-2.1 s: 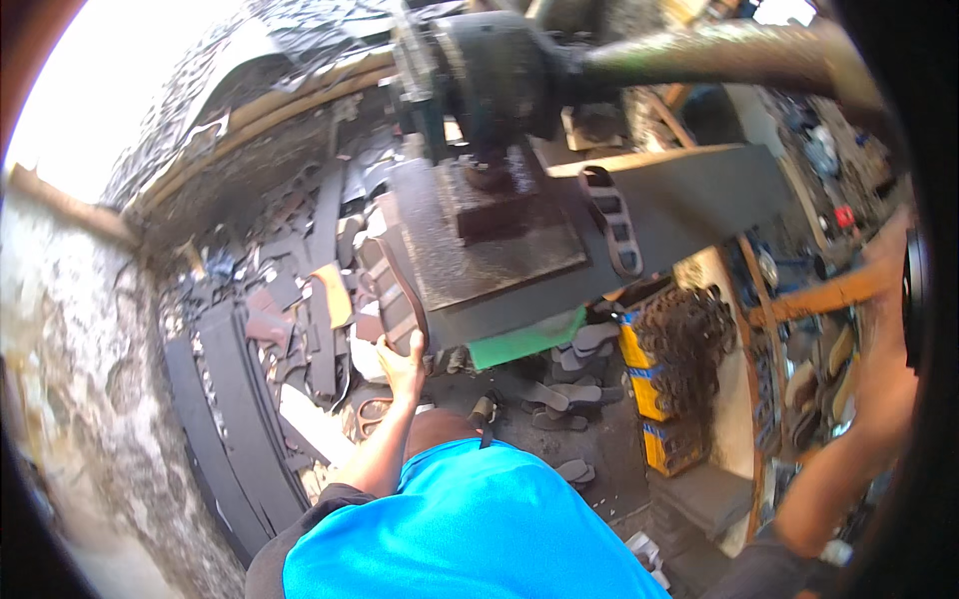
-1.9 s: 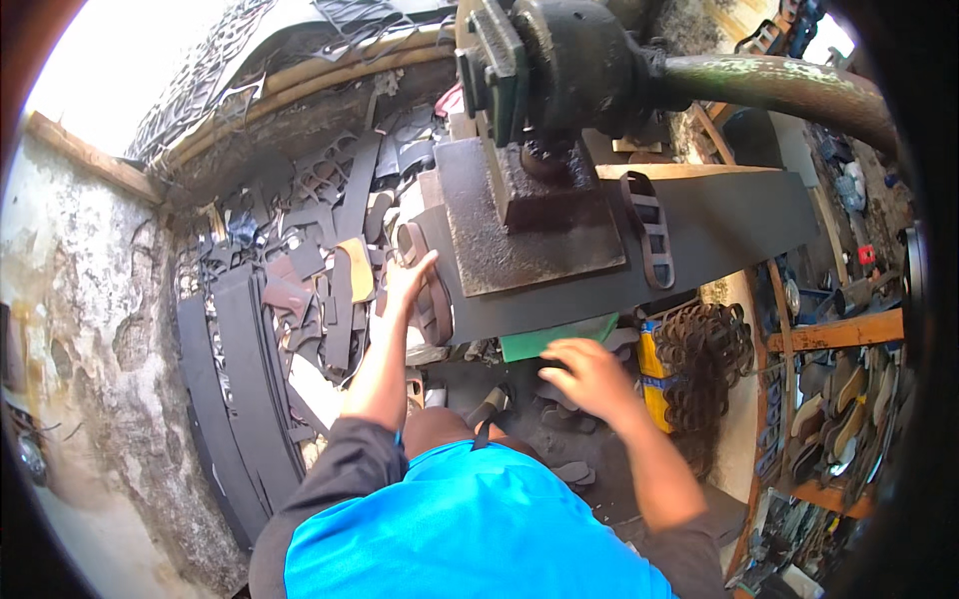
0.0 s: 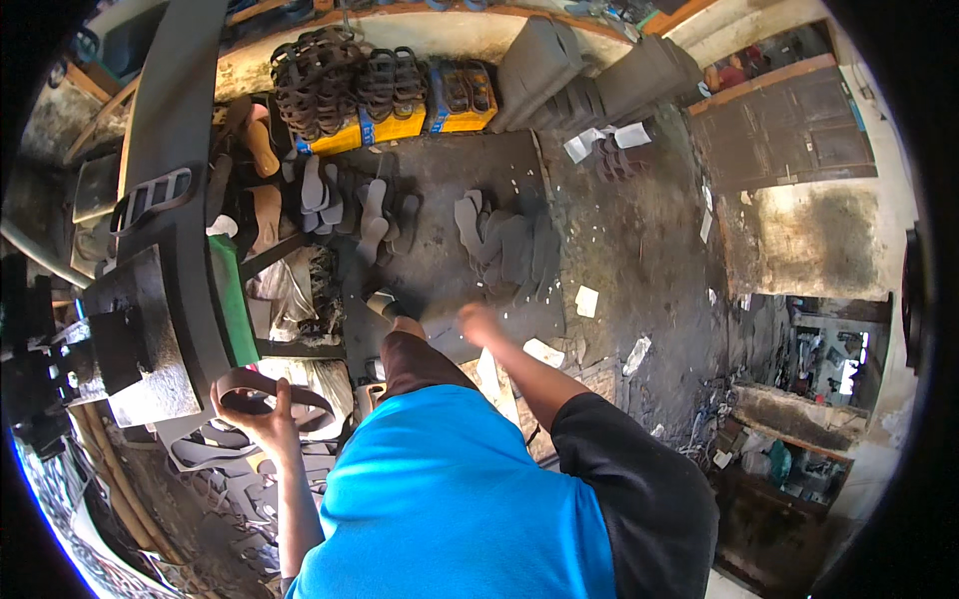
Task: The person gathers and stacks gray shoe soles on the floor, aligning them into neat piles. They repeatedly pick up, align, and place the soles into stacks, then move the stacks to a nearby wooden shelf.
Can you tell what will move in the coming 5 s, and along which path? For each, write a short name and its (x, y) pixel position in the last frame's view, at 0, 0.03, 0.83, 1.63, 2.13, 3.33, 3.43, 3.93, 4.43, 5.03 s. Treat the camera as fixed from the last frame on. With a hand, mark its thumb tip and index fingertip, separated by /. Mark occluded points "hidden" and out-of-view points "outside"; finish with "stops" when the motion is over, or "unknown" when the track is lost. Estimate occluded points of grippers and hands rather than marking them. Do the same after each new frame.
metal sole-shaped cutting die: (273, 401) (268, 395) (155, 144) hidden hidden hidden hidden hidden hidden hidden
stack of gray shoe soles: hidden hidden hidden hidden (545, 258) (552, 260) (561, 263) (547, 252) (554, 263) (572, 250)
left hand: (277, 382)/(212, 384) (275, 375)/(208, 380) (254, 365)/(227, 381) (450, 257)/(434, 239) (505, 260)/(496, 229) (503, 259)/(501, 229) (502, 265)/(502, 235) (497, 274)/(503, 244) (497, 278)/(503, 247) (501, 254)/(514, 226)
right hand: (458, 319)/(462, 317) (433, 322)/(437, 315) (171, 160)/(178, 134) (535, 319)/(546, 319) (521, 290)/(537, 280) (550, 272)/(561, 272) (557, 266)/(561, 267) (551, 253)/(550, 251) (555, 261)/(562, 264) (575, 250)/(575, 254)

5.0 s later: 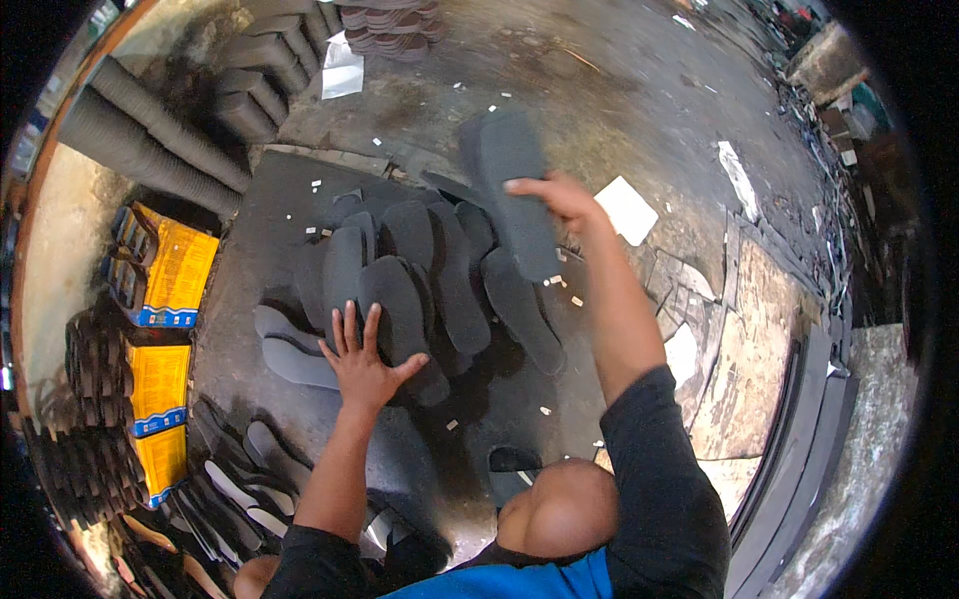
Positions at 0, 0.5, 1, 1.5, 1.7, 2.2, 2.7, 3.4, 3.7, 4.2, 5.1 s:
stack of gray shoe soles: (512, 192) (491, 216) (532, 295) (426, 304) (429, 318) (526, 345) (515, 366) (505, 393) (494, 401) (478, 402) (521, 380)
left hand: (425, 362)/(377, 307) (427, 357)/(381, 302) (405, 298)/(373, 259) (383, 304)/(354, 291) (381, 305)/(350, 292) (519, 429)/(457, 325) (497, 455)/(458, 326) (444, 412)/(455, 351) (472, 391)/(463, 357) (439, 378)/(425, 346) (418, 325)/(400, 307)
right hand: (511, 191)/(525, 188) (485, 224)/(497, 206) (518, 332)/(539, 300) (411, 316)/(446, 277) (415, 333)/(452, 291) (514, 425)/(543, 339) (510, 440)/(544, 332) (512, 442)/(527, 356) (510, 425)/(519, 360) (505, 427)/(521, 366) (530, 427)/(568, 371)

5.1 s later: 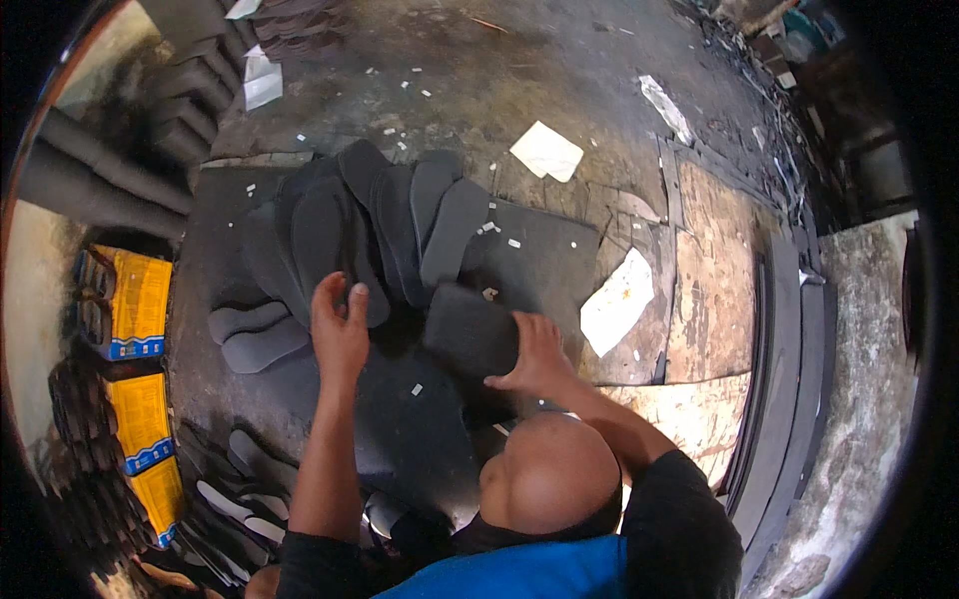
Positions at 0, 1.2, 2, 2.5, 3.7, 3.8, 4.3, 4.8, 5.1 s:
stack of gray shoe soles: (472, 329) (547, 277) stops
bunch of gray shoe soles: (439, 222) (421, 200) (422, 266) (390, 271) (527, 270) (557, 266) stops
bunch of gray shoe soles: hidden hidden hidden hidden (365, 204) (365, 204) (365, 204) (378, 201) (417, 178)
left hand: (357, 290)/(339, 279) (418, 238)/(384, 242) (404, 294)/(402, 291) (422, 332)/(366, 295) (290, 321)/(263, 303) (293, 315)/(265, 303) (323, 266)/(269, 280) (339, 270)/(297, 272) (343, 276)/(307, 276)
right hand: (494, 377)/(520, 314) (416, 242)/(457, 215) (431, 298)/(447, 266) (416, 356)/(419, 284) (522, 293)/(555, 263) (557, 286)/(572, 268) (361, 210)/(404, 196) (374, 223)/(398, 210) (406, 202)/(425, 192)

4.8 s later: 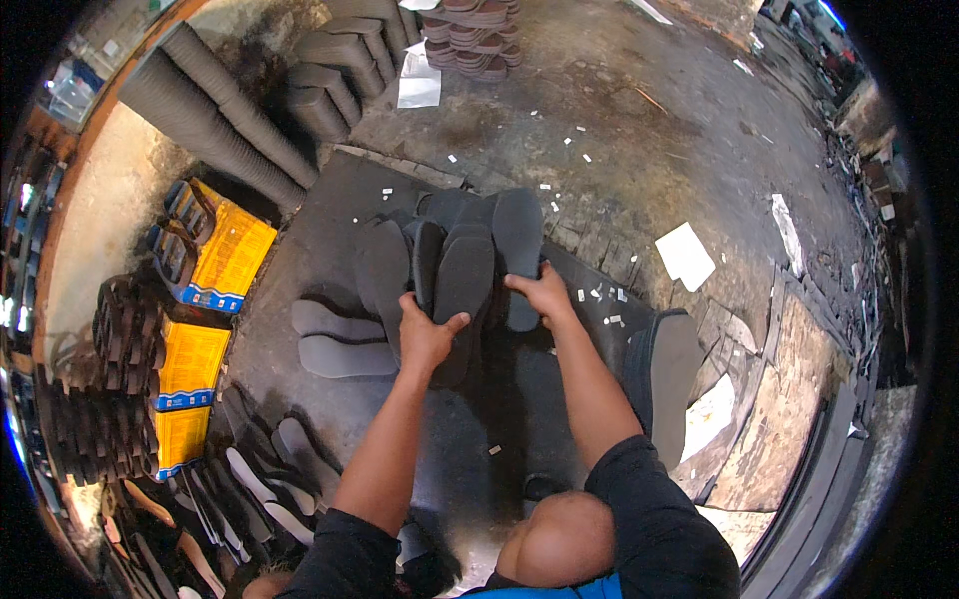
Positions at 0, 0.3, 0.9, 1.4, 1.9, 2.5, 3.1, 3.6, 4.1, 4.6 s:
bunch of gray shoe soles: (517, 255) (571, 253) (502, 301) (507, 315) (516, 346) (527, 407) (525, 404) (687, 382) (687, 393) (687, 393)
bunch of gray shoe soles: hidden hidden hidden hidden hidden (427, 300) (427, 300) (427, 300) (427, 300) (446, 292)
left hand: (463, 314)/(418, 298) (464, 319)/(425, 304) (441, 288)/(411, 260) (429, 332)/(414, 315) (412, 399)/(467, 346) (540, 461)/(494, 365) (410, 377)/(380, 345) (335, 292)/(294, 268) (324, 341)/(297, 319) (433, 306)/(391, 301)
right hand: (508, 276)/(531, 268) (555, 274)/(570, 266) (493, 326)/(509, 297) (501, 337)/(527, 308) (517, 436)/(522, 369) (517, 450)/(551, 375) (535, 443)/(561, 394) (690, 409)/(678, 379) (724, 355)/(755, 320) (454, 328)/(496, 310)

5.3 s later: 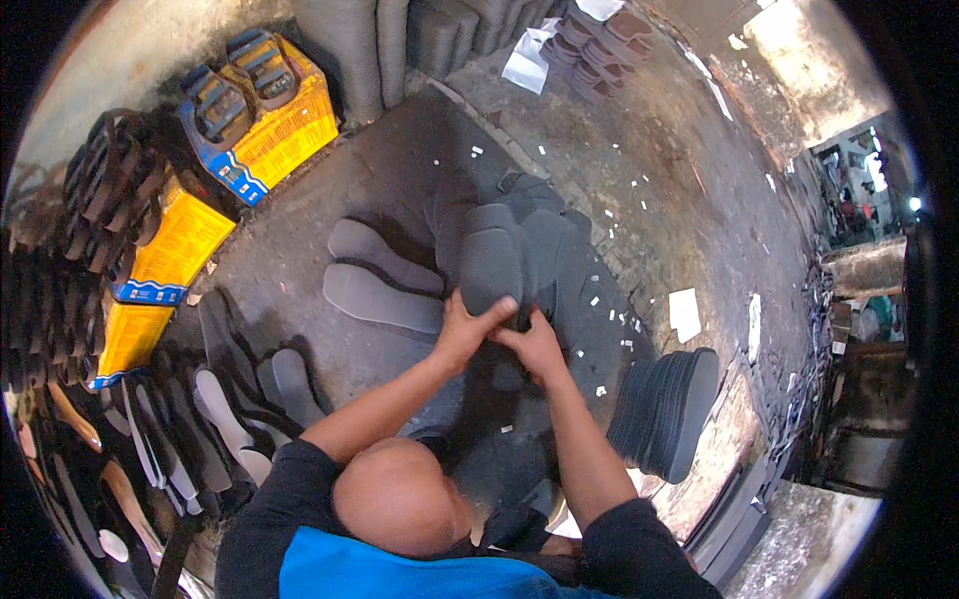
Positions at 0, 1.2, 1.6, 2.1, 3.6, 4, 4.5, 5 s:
bunch of gray shoe soles: (498, 270) (504, 377) (715, 400) (706, 420) stops
bunch of gray shoe soles: (382, 282) (382, 282) (381, 286) (379, 287) (459, 249) (437, 281) (460, 330) (458, 357)
left hand: (504, 301)/(476, 278) (402, 305)/(390, 271) (359, 298)/(338, 284) (358, 311)/(340, 301) (438, 257)/(422, 254) (428, 282)/(427, 287) (462, 393)/(439, 298) (411, 351)/(404, 300)
right hand: (492, 328)/(515, 303) (502, 417)/(538, 388) (711, 425)/(712, 404) (724, 425)/(731, 412) (473, 255)/(489, 251) (420, 316)/(460, 270) (444, 384)/(462, 324) (473, 394)/(507, 363)

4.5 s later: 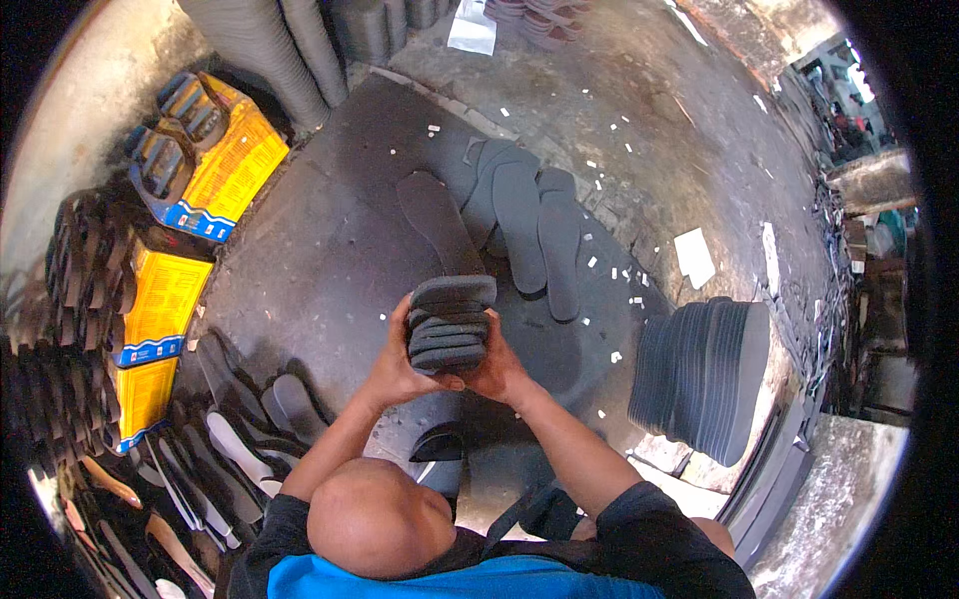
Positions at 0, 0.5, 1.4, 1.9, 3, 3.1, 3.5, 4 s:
bunch of gray shoe soles: (450, 322) (456, 348) (759, 381) (778, 382) stops
bunch of gray shoe soles: (527, 225) (527, 225) (527, 225) (521, 216) (535, 228) (537, 228) (568, 251) (527, 315)
left hand: (458, 391)/(415, 296) (405, 353)/(388, 302) (442, 236)/(411, 204) (477, 220)/(450, 192) (503, 219)/(483, 219) (499, 224)/(486, 228) (490, 252)/(477, 242) (516, 360)/(504, 254)
right hand: (440, 384)/(450, 315) (478, 385)/(507, 348) (781, 398)/(779, 381) (590, 297)/(609, 276) (521, 233)/(544, 238) (528, 235)/(538, 238) (543, 270)/(545, 254) (499, 339)/(535, 280)

